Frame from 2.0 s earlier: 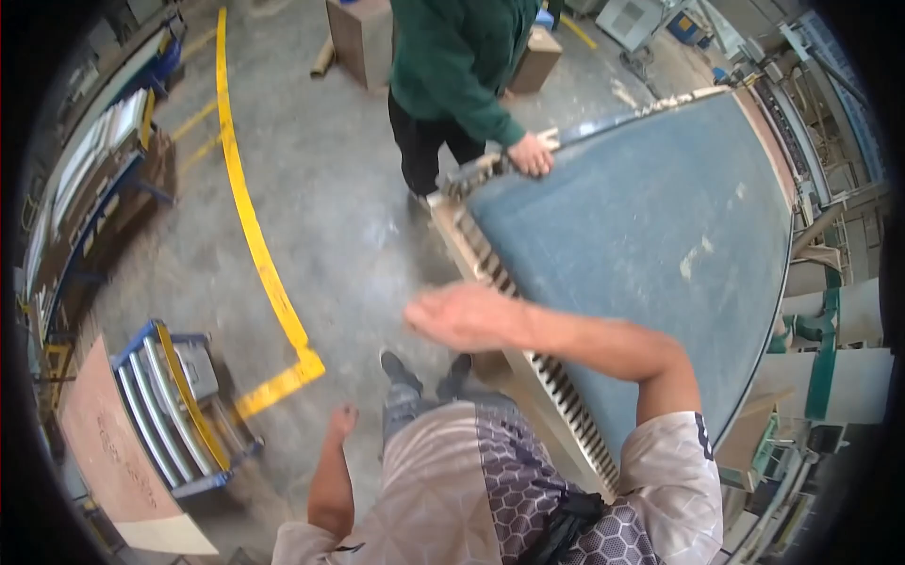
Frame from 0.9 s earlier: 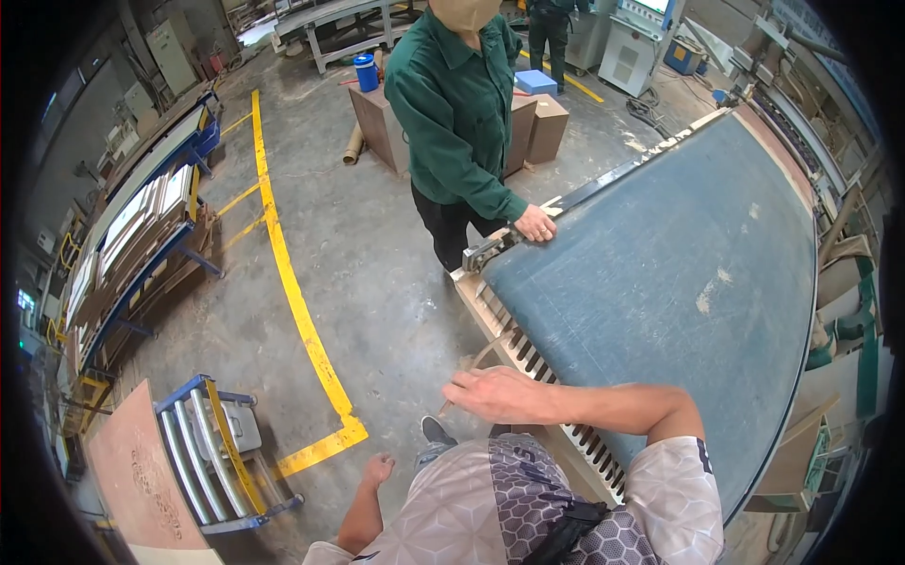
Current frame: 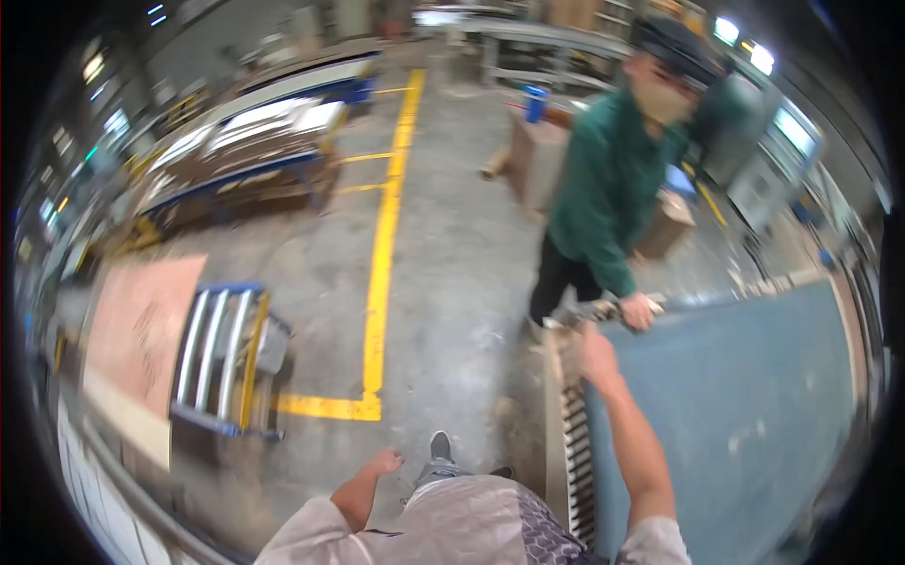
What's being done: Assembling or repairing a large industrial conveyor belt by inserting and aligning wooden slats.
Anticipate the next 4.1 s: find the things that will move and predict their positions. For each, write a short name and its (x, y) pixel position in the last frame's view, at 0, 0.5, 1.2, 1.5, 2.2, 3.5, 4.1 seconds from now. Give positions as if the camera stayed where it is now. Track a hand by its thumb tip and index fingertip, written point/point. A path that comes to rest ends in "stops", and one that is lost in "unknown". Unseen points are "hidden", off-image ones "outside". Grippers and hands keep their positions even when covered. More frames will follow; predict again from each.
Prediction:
long thin wooden slat with a pointed end: (583, 323) (574, 305) (598, 311) (599, 318) hidden (577, 340) (583, 327)
left hand: (403, 458)/(400, 457) (402, 464)/(399, 462) (404, 447)/(400, 438) (416, 420)/(412, 407) (768, 283)/(769, 253) (809, 198)/(801, 172) (529, 427)/(526, 412)
right hand: (576, 337)/(585, 333) (576, 313)/(586, 305) (577, 312)/(587, 309) (573, 323)/(581, 316) (571, 339)/(580, 336) (568, 353)/(579, 348) (575, 345)/(586, 341)

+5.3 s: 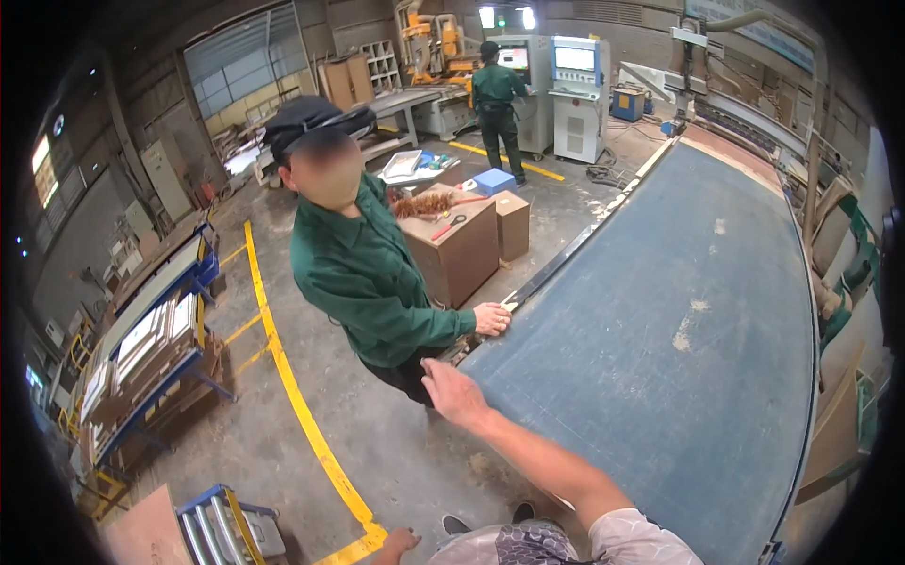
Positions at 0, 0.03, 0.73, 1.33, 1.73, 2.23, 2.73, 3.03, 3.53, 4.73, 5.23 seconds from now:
long thin wooden slat with a pointed end: (431, 363) (430, 364) (484, 381) (473, 387) (480, 391) (498, 432) (496, 433) (505, 428) (502, 435) (471, 438) (466, 412)
left hand: (419, 529)/(410, 521) (419, 524)/(410, 516) (449, 486)/(440, 474) (425, 531)/(415, 523) (441, 507)/(434, 495) (502, 432)/(498, 422) (487, 423)/(488, 412) (491, 428)/(495, 415) (483, 428)/(488, 413) (489, 422)/(488, 415) (474, 436)/(469, 420)
right hand: (428, 377)/(430, 361) (423, 381)/(424, 364) (473, 349)/(476, 326) (465, 386)/(463, 360) (475, 390)/(474, 369) (479, 431)/(484, 409) (482, 436)/(489, 418) (500, 432)/(510, 417) (497, 446)/(506, 431) (468, 459)/(469, 455) (421, 430)/(421, 419)

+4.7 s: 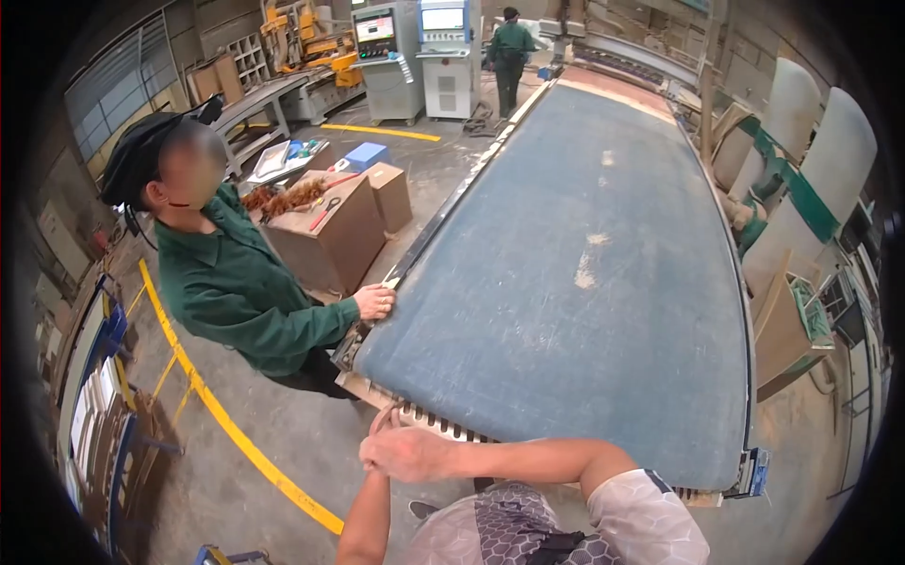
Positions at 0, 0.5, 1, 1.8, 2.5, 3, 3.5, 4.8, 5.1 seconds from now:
long thin wooden slat with a pointed end: (380, 435) (369, 407) (360, 384) (363, 396) (387, 400) (363, 390) (373, 400) (378, 397) (338, 380)
left hand: (397, 410)/(395, 403) (388, 428)/(378, 413) (400, 507)/(390, 504) outside outside outside outside outside (373, 512)/(368, 507)
right hand: (376, 463)/(374, 458) (321, 445)/(318, 434) (359, 390)/(364, 382) (362, 394)/(363, 388) (386, 395)/(392, 391) (344, 364)/(354, 362) (357, 387)/(364, 390) (363, 384)/(364, 380) (295, 348)/(302, 339)

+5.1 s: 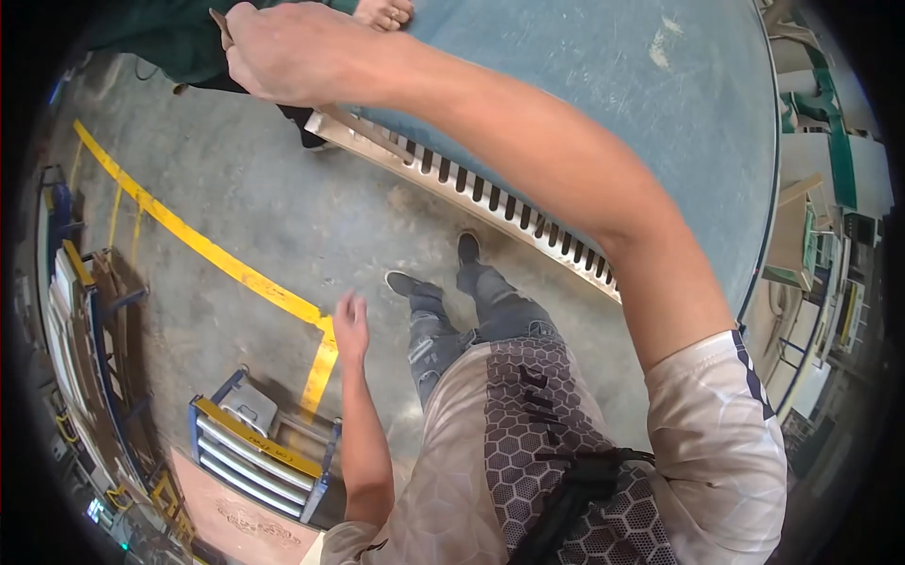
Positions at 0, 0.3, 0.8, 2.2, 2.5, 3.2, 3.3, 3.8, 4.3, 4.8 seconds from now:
long thin wooden slat with a pointed end: (322, 109) (324, 75) (670, 218) (614, 260) (624, 256) (622, 223) (614, 225) (604, 223) (602, 247) (606, 256)
left hand: (359, 306)/(351, 298) (406, 186)/(401, 168) (372, 151)/(350, 135) (348, 138)/(351, 115) (387, 143)/(368, 129) (395, 141)/(388, 133) (393, 138)/(387, 130) (430, 169)/(422, 160) (416, 144)/(399, 138) (438, 137)/(430, 122)
right hand: (241, 64)/(256, 49) (275, 60)/(259, 13) (692, 232)/(683, 185) (639, 258)/(623, 245) (644, 258)/(627, 247) (647, 219)/(628, 211) (636, 220)/(616, 212) (621, 218)/(599, 210) (615, 242)/(596, 234) (601, 237)/(586, 238)

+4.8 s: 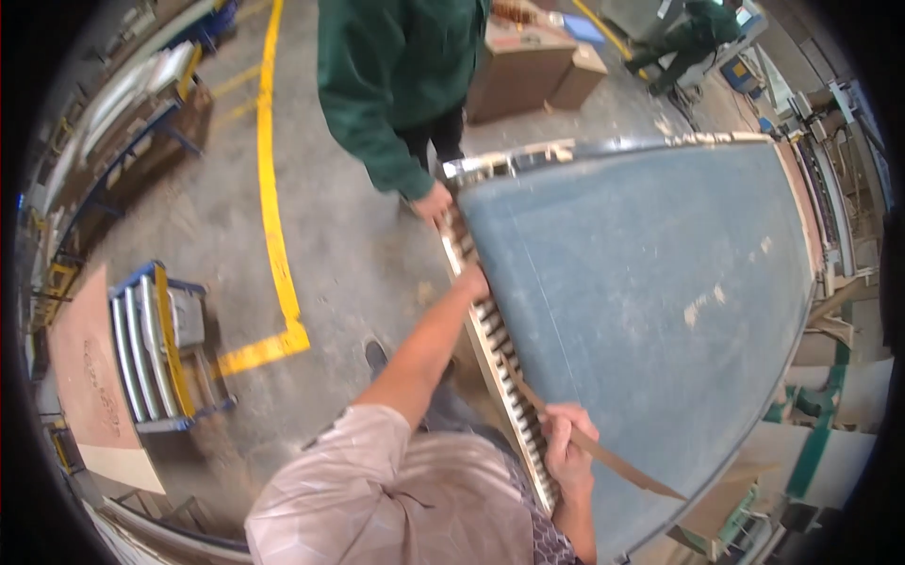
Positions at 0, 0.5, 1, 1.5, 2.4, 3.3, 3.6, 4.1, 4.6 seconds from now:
long thin wooden slat with a pointed end: (563, 428) (572, 430) (595, 441) (587, 443) (556, 425) (573, 415) (561, 377) (534, 312) (519, 236)
left hand: (516, 285)/(519, 271) (496, 295)/(497, 270) (502, 287)/(501, 265) (506, 285)/(499, 271) (507, 295)/(509, 289) (503, 292)/(500, 295) (494, 290)/(490, 291) (485, 279)/(490, 281) (465, 265)/(475, 258)
right hand: (569, 414)/(558, 409) (572, 416)/(561, 415) (573, 408)/(560, 411) (572, 413)/(561, 416) (560, 397)/(544, 397) (609, 440)/(587, 420) (577, 371)/(557, 364) (535, 287)/(529, 303) (490, 250)/(499, 263)

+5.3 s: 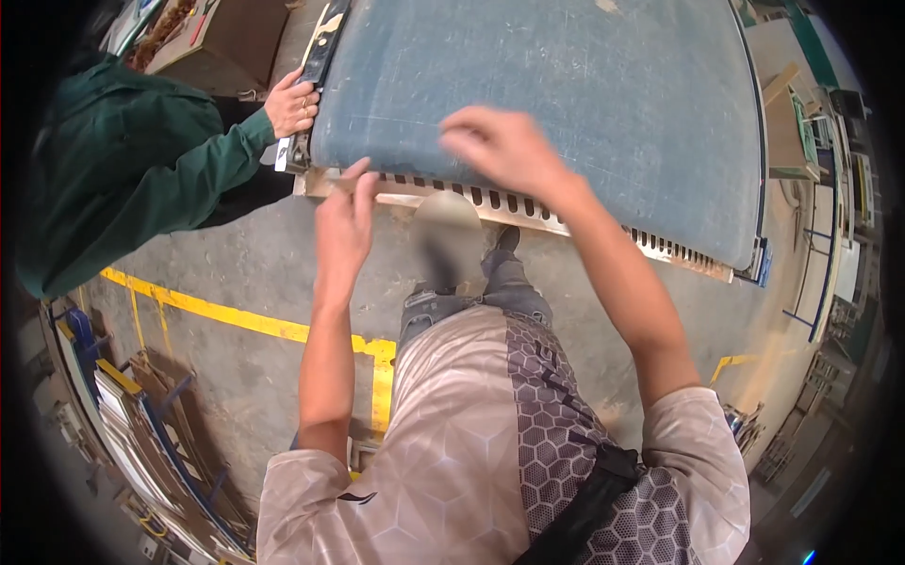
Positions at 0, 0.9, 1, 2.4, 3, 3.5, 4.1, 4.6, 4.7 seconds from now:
long thin wooden slat with a pointed end: (345, 184) (393, 191) (394, 193) (282, 224) (242, 263) (258, 224) (308, 140) (285, 138) (286, 143)
left hand: (366, 179)/(363, 168) (384, 182)/(382, 191) (400, 190)/(394, 197) (185, 260)/(203, 255) (157, 319)/(171, 307) (224, 245)/(223, 236) (288, 115)/(282, 116) (243, 108)/(240, 115) (247, 119)/(244, 123)
right hand: (460, 143)/(459, 131) (582, 132)/(592, 123) (579, 130)/(589, 120) (587, 134)/(597, 123) stops

